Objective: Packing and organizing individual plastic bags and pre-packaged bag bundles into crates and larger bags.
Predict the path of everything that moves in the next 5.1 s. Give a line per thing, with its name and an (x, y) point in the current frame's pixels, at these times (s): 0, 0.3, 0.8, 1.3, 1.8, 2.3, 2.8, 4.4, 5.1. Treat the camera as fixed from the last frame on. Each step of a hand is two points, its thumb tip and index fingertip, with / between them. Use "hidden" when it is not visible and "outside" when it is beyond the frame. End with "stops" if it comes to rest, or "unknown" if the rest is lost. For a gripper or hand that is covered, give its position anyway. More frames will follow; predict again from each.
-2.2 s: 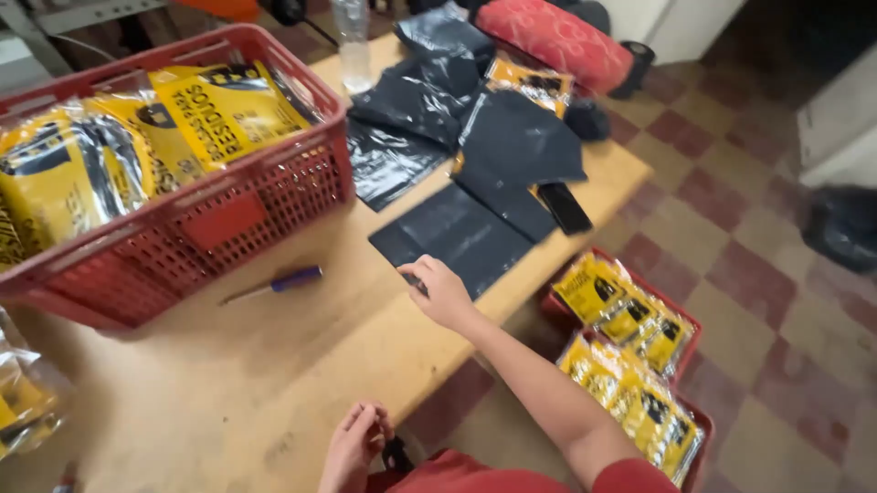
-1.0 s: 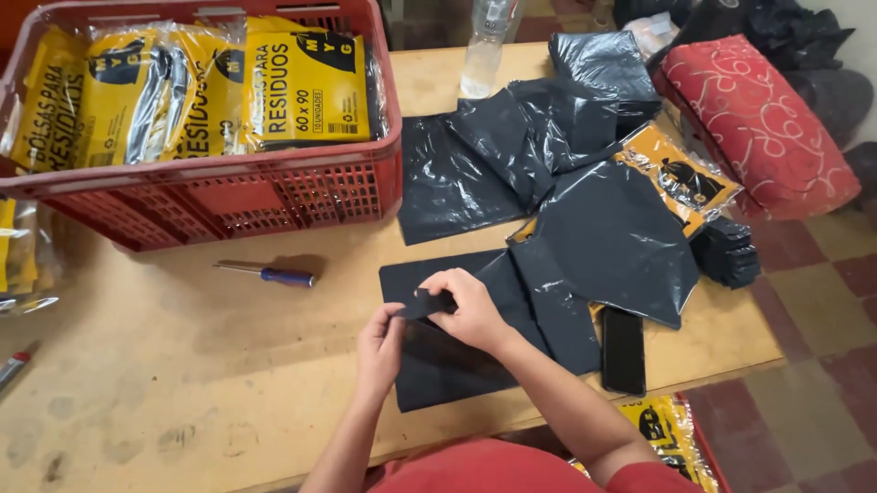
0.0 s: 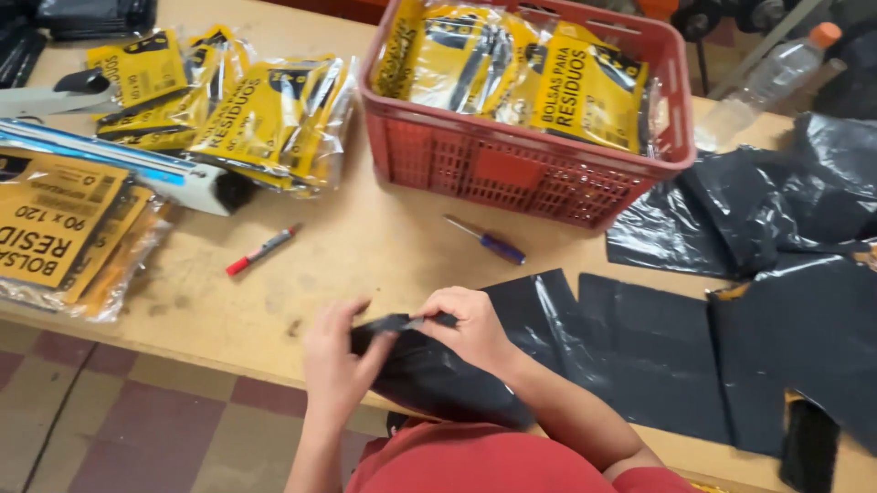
black plastic trash bag: (466, 359) (447, 349) (435, 335) (428, 341) (418, 332) (402, 324) (402, 332) (400, 250) (387, 287)
left hand: (390, 330)/(368, 303) (353, 319)/(358, 319) (340, 316)/(343, 317) (343, 312)/(346, 308) (333, 316)/(339, 312) (350, 323)/(325, 284) (334, 297)/(334, 292) (296, 306)/(269, 303) (320, 208)/(330, 197)
right hand: (412, 321)/(417, 321) (377, 318)/(380, 325) (392, 393)/(393, 391) (367, 302)/(365, 305) (362, 310)/(389, 301) (388, 236)/(400, 248) (387, 235)/(398, 252) (495, 233)/(511, 231) (473, 299)/(461, 270)

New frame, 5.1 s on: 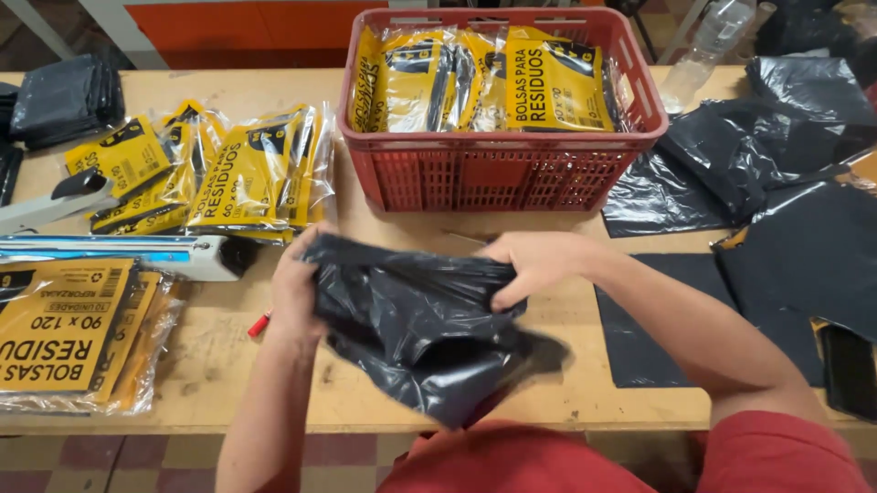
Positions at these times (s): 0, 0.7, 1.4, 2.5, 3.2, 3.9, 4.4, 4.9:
black plastic trash bag: (418, 318) (459, 289) (401, 307) (424, 338) (391, 330) (362, 317) (333, 301) (313, 296)
purple-handled screwdriver: (469, 237) (469, 237) (469, 237) (469, 237) (469, 237) (469, 237) (489, 254) (656, 268)
left hand: (337, 257)/(344, 244) (330, 325)/(338, 282) (263, 267)/(275, 258) (393, 350)/(394, 353) (347, 338)/(346, 334) (325, 347)/(324, 292) (374, 308)/(358, 298) (496, 166)/(488, 140)
right hand: (503, 309)/(483, 284) (572, 162)/(559, 136) (543, 316)/(527, 293) (467, 326)/(475, 318) (436, 348)/(448, 319) (394, 343)/(368, 307) (507, 269)/(507, 245) (669, 286)/(673, 270)

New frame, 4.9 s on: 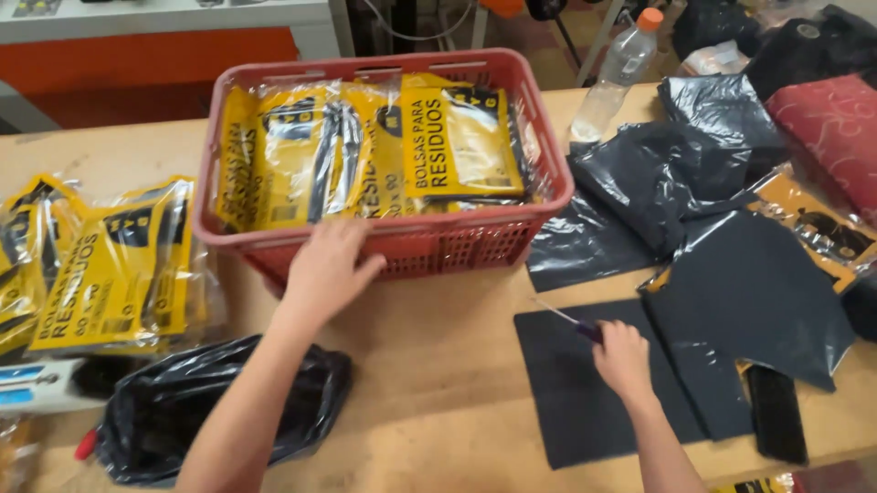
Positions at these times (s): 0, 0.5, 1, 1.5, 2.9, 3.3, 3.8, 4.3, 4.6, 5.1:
purple-handled screwdriver: (578, 325) (585, 287) (593, 293) stops
bunch of yellow bag packs: (302, 153) (302, 153) (302, 153) (296, 174) (511, 400) (520, 402) (519, 399) (554, 418) (544, 403) (519, 394)
left hand: (379, 261)/(367, 230) (345, 133)/(327, 112) (355, 111)/(344, 82) (314, 107)/(297, 99) (502, 431)/(490, 408) (462, 394)/(451, 387) (476, 394)/(454, 391) (504, 422)/(491, 410) (485, 403)/(464, 389) (458, 409)/(444, 404)
right hand: (593, 343)/(596, 324) (591, 302)/(603, 286) (449, 201)/(464, 199) (461, 199)/(474, 214) (625, 392)/(624, 384) (567, 425)/(586, 427) (562, 429)/(584, 414) (632, 437)/(634, 438) (610, 410)/(617, 422) (558, 410)/(562, 402)

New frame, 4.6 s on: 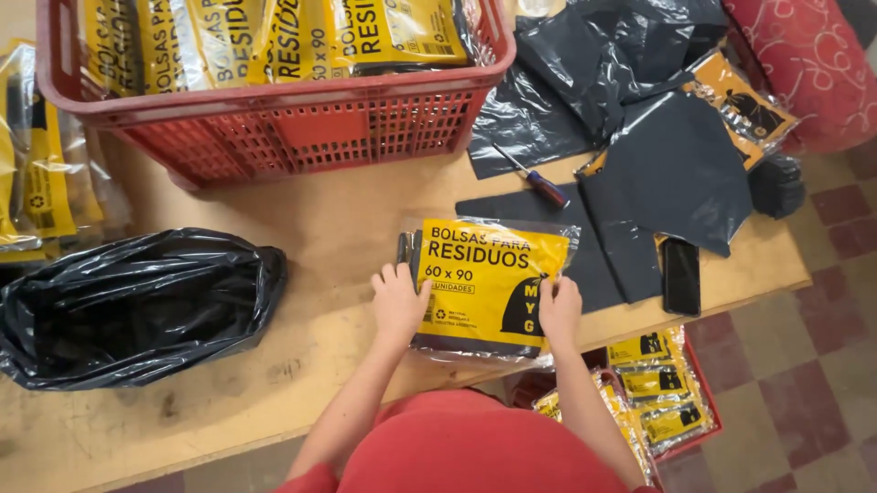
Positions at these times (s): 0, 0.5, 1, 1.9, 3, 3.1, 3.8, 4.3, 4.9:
bunch of yellow bag packs: (486, 288) (463, 282) (416, 299) (409, 292) (409, 292) (409, 292) (409, 292) (409, 292) hidden
bunch of yellow bag packs: (397, 30) (397, 30) (397, 30) outside (373, 51) (368, 93) (425, 292) (451, 271) (433, 285)
left hand: (428, 282)/(406, 272) (402, 291)/(388, 288) (295, 217)/(275, 208) outside (287, 23)/(269, 3) (302, 85)/(274, 77) (300, 239)/(274, 193) (357, 291)/(357, 278) (353, 306)/(347, 306)
right hand: (543, 280)/(549, 290) (496, 281)/(500, 275) (467, 241)/(480, 231) (373, 12)/outside (482, 1)/outside (492, 71)/(449, 4) (375, 260)/(386, 251) (487, 229)/(501, 225) (489, 232)/(494, 248)

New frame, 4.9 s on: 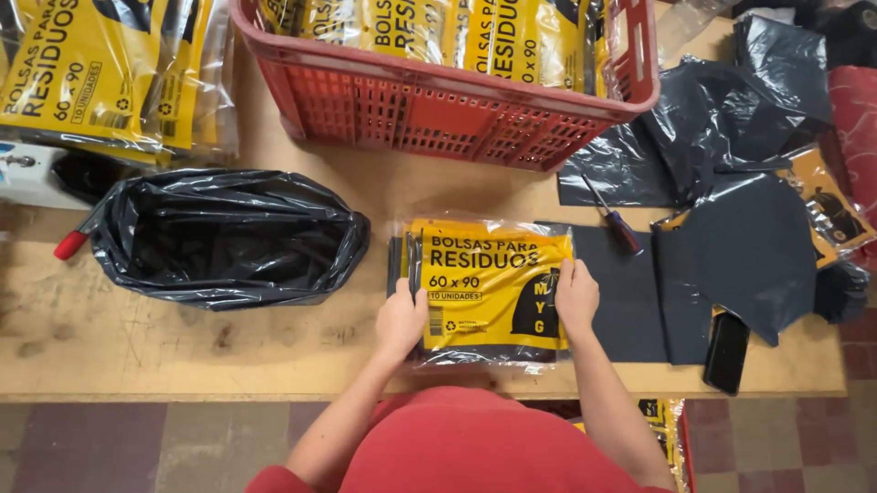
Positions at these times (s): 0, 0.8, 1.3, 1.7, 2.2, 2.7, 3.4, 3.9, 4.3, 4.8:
bunch of yellow bag packs: (491, 292) (491, 283) (483, 287) (490, 297) (487, 297) (487, 296) (477, 296) (452, 287) stops
yellow bag pack: (528, 41) (528, 41) (528, 41) (528, 41) (528, 41) (528, 41) (528, 41) (521, 24) (531, 31) outside
left hand: (426, 291)/(415, 289) (431, 288)/(414, 287) (425, 281)/(405, 281) (428, 294)/(414, 292) (431, 294)/(409, 288) (429, 292)/(399, 280) (439, 127)/(420, 108) (486, 7)/outside outside outside
right hand: (568, 259)/(566, 275) (543, 275)/(556, 269) (533, 268)/(545, 273) (530, 287)/(542, 277) (524, 289)/(542, 275) (523, 288)/(541, 274) (556, 243)/(589, 219) (519, 56)/(554, 41) (529, 65)/(545, 49) outside

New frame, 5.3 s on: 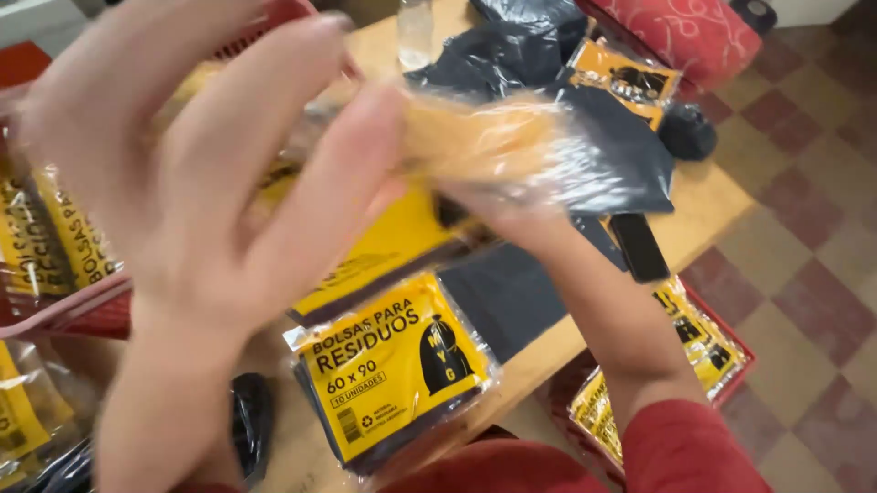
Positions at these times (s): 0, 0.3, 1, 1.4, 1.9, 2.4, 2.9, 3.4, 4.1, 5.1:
yellow bag pack: (411, 205) (554, 233) (575, 305) (576, 315) (585, 298) (423, 352) (407, 360) (395, 360) (393, 345) (393, 345)
pair of yellow bag packs: (418, 219) (569, 200) (587, 241) (585, 263) (585, 263) (585, 263) (585, 263) (585, 263) (581, 278) (612, 265)
left hand: (352, 95)/(346, 94) (469, 257)/(445, 228) (518, 321)/(508, 307) (535, 297)/(518, 296) (521, 350)/(516, 329) (376, 402)/(387, 380) (350, 403)/(329, 399) (356, 405)/(315, 401) (520, 274)/(507, 270) (555, 326)/(536, 302)
right hand: (476, 147)/(453, 141) (601, 251)/(628, 241) (608, 330)/(630, 319) (604, 352)/(624, 338) (620, 324)/(623, 325) (414, 365)/(418, 364) (448, 334)/(464, 327) (462, 328)/(469, 312) (610, 322)/(615, 333) (601, 286)/(604, 286)

